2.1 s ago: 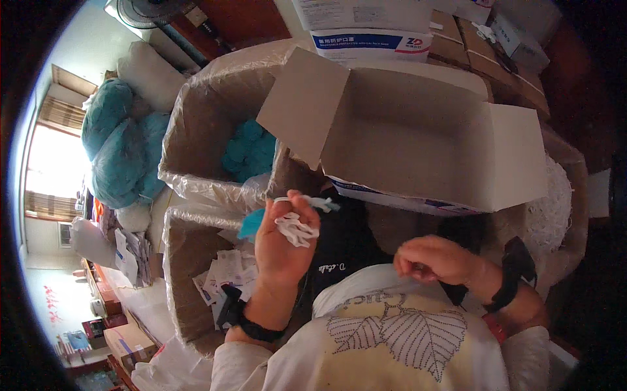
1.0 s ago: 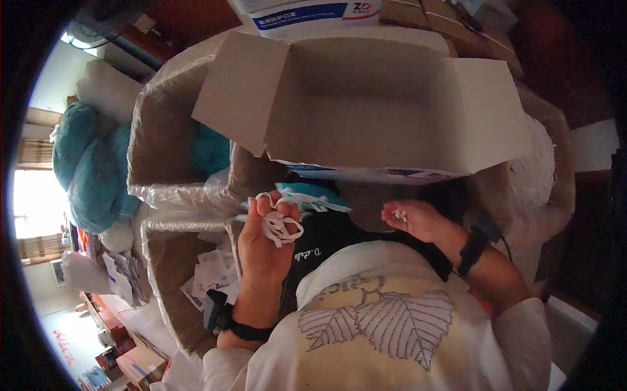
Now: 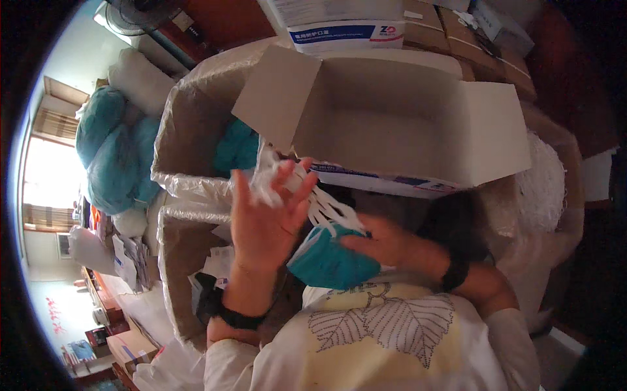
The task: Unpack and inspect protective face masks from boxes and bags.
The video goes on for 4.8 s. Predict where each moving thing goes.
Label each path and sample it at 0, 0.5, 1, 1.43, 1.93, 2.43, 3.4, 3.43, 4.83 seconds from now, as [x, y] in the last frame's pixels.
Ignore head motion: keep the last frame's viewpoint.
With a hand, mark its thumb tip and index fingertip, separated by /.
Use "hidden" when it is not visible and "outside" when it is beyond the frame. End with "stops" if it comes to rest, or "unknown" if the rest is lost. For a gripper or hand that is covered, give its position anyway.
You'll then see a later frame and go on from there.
stack of teal face masks: [331, 260] [352, 262] [346, 244] [332, 255] [300, 257] [295, 263] [347, 266] [350, 266] [367, 269]
bunch of white elastic straps: [268, 181] [354, 211] [355, 216] [360, 247] [417, 232] [324, 221] [368, 229] [364, 224] [422, 260]
left hand: [240, 174]/[281, 169] [340, 238]/[336, 233] [316, 208]/[322, 215] [323, 222]/[312, 229] [292, 215]/[312, 224] [324, 229]/[354, 238] [342, 229]/[341, 233] [342, 230]/[342, 234] [372, 241]/[366, 255]
right hand: [343, 244]/[335, 226] [350, 239]/[346, 225] [367, 176]/[350, 189] [340, 258]/[355, 256] [421, 255]/[437, 257] [332, 258]/[325, 229] [391, 242]/[387, 239] [383, 234]/[377, 231] [414, 261]/[411, 275]

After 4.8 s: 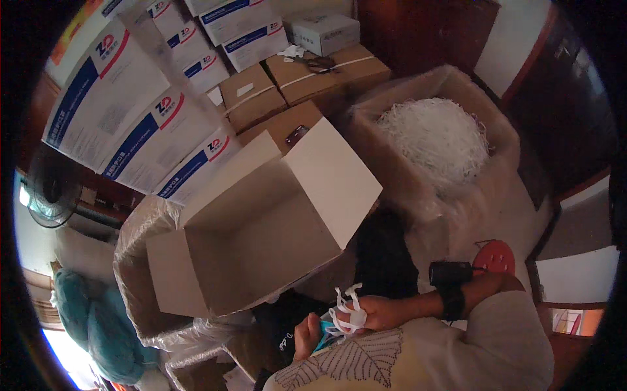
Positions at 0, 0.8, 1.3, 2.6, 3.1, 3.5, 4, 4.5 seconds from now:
stack of teal face masks: [325, 334] [275, 333] [154, 307] hidden hidden hidden hidden hidden
bunch of white elastic straps: [348, 313] [461, 125] hidden hidden hidden hidden hidden hidden
empty open mask box: [260, 235] [260, 235] [260, 235] outside [154, 368] stops
white box full of mask packets: [96, 96] [96, 96] [96, 96] [96, 96] [92, 107] [77, 133] [249, 224] [235, 219]
left hand: [313, 314]/[319, 325] [246, 329]/[259, 321] [159, 308]/[166, 307] outside [104, 278]/[109, 256] [73, 226]/[76, 209] [225, 291]/[226, 281] [204, 277]/[205, 268]
right hand: [339, 319]/[348, 328] [455, 156]/[459, 147] [427, 149]/[429, 150] outside [134, 38]/[136, 22] [137, 91]/[120, 80] [327, 240]/[315, 228] [283, 226]/[263, 206]

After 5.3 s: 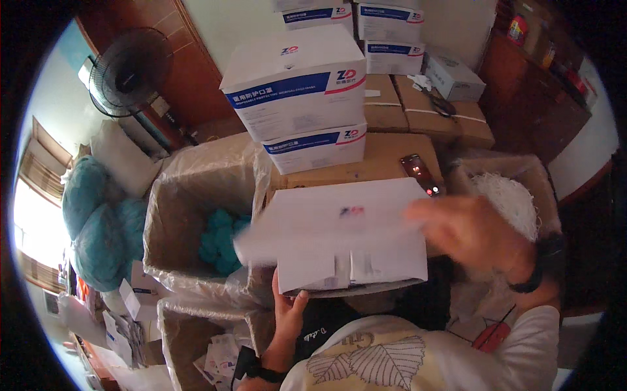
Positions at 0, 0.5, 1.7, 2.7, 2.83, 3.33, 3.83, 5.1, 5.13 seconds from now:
white box full of mask packets: [350, 239] [353, 242] [361, 211] stops
bunch of white mask packets: hidden [395, 214] [395, 214] [395, 214] [395, 214] [395, 214] [392, 218] [394, 228] [396, 226]
left hand: [306, 293]/[279, 269] [307, 300]/[284, 277] [321, 260]/[297, 245] [258, 237]/[255, 215] [271, 237]/[261, 217] [299, 229]/[286, 209] [370, 253]/[369, 223] stops
right hand: [429, 231]/[423, 216] [386, 123]/[401, 131] [359, 163]/[356, 148] [465, 196]/[460, 175] [449, 204]/[446, 187] [430, 206]/[419, 200] [409, 203]/[416, 187] [413, 209]/[410, 221] [414, 210]/[412, 220]

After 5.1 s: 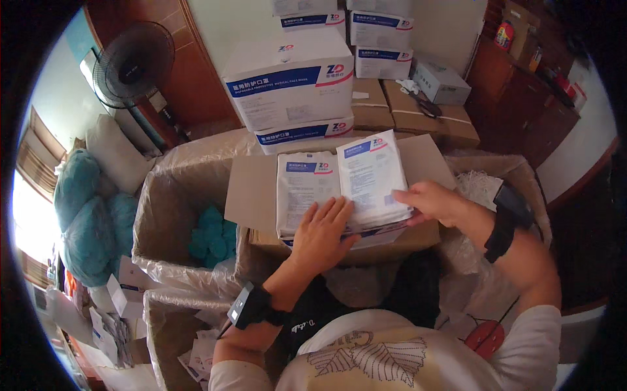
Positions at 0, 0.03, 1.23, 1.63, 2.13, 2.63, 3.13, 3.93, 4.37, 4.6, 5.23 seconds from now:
bunch of white mask packets: [372, 180] [374, 178] [293, 321] [303, 321] [307, 321] [301, 321] [298, 320] [303, 328] [301, 323] [304, 322] [312, 312]
stack of teal face masks: hidden hidden hidden hidden hidden [324, 321] [321, 323] [313, 318] [320, 323] [320, 326] [313, 311]
left hand: [354, 236]/[349, 202] [355, 237]/[350, 201] [293, 308]/[282, 287] [315, 302]/[310, 300] [319, 300]/[318, 301] [311, 300]/[313, 303] [310, 307]/[302, 300] [310, 309]/[306, 307] [310, 300]/[305, 303] [319, 303]/[315, 301] [299, 292]/[298, 292]
right hand: [395, 190]/[393, 204] [396, 191]/[395, 203] [327, 303]/[331, 295] [330, 298]/[330, 285] [332, 302]/[337, 295] [348, 335]/[350, 330] [348, 323]/[342, 306] [325, 321]/[324, 318] [345, 323]/[345, 317] [327, 299]/[333, 290] [370, 311]/[372, 306]

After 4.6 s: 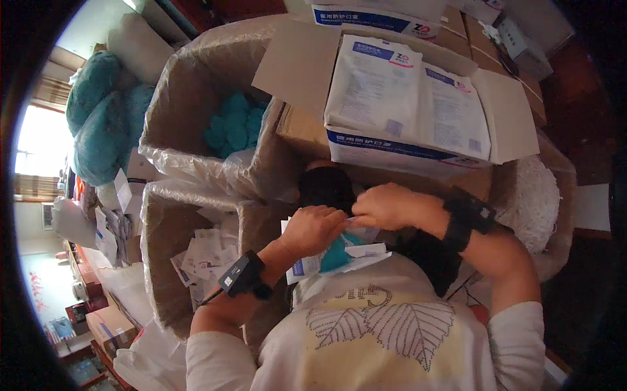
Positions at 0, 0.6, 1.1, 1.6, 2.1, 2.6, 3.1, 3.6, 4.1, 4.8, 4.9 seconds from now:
bunch of white mask packets: [328, 254] [341, 242] [360, 247] [351, 247] [343, 241] [337, 248] [333, 252] [340, 250] [329, 226] [256, 226] [243, 223]
stack of teal face masks: [336, 254] [333, 233] [348, 232] [351, 227] [447, 241] [396, 269] [389, 268] [386, 221] [390, 278] [413, 217] [417, 216]
left hand: [343, 225]/[338, 222] [322, 206]/[320, 205] [330, 225]/[331, 222] [330, 218]/[329, 212] [324, 215]/[324, 207] [329, 219]/[328, 211] [329, 219]/[328, 211] [337, 218]/[337, 214] [321, 203]/[323, 198] [228, 208]/[235, 212] [217, 216]/[220, 217]
right hand: [355, 223]/[363, 213] [396, 252]/[400, 247] [369, 232]/[368, 220] [366, 215]/[363, 210] [431, 183]/[425, 176] [362, 234]/[369, 227] [352, 234]/[355, 231] [415, 189]/[405, 185] [348, 244]/[352, 231] [426, 149]/[426, 161] [434, 147]/[434, 159]

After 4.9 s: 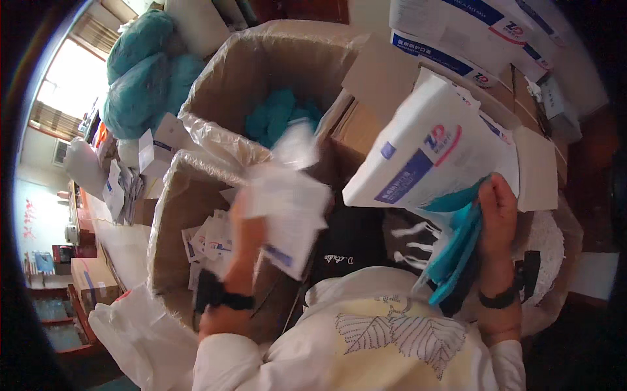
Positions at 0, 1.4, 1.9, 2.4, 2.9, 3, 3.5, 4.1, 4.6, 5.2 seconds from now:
bunch of white mask packets: [289, 213] [302, 260] [302, 260] [302, 260] [302, 260] [302, 260] [302, 260] hidden hidden hidden
stack of teal face masks: [455, 239] [433, 229] [438, 238] [425, 237] [431, 231] [427, 233] [422, 230] [517, 143] [530, 77] [592, 90]
left hand: [254, 200]/[256, 203] [253, 213]/[241, 186] [400, 220]/[407, 203] [411, 239]/[408, 212] [397, 226]/[402, 212] [398, 230]/[402, 213] [407, 255]/[401, 218] [464, 224]/[456, 134] [392, 186]/[404, 184] [312, 100]/[335, 122]
right hand: [480, 185]/[478, 194] [457, 216]/[457, 216] [468, 202]/[466, 196] [446, 191]/[450, 189] [459, 183]/[458, 181] [458, 179]/[458, 178] [451, 168]/[454, 170] [556, 170]/[528, 138] [584, 94]/[559, 78] unknown

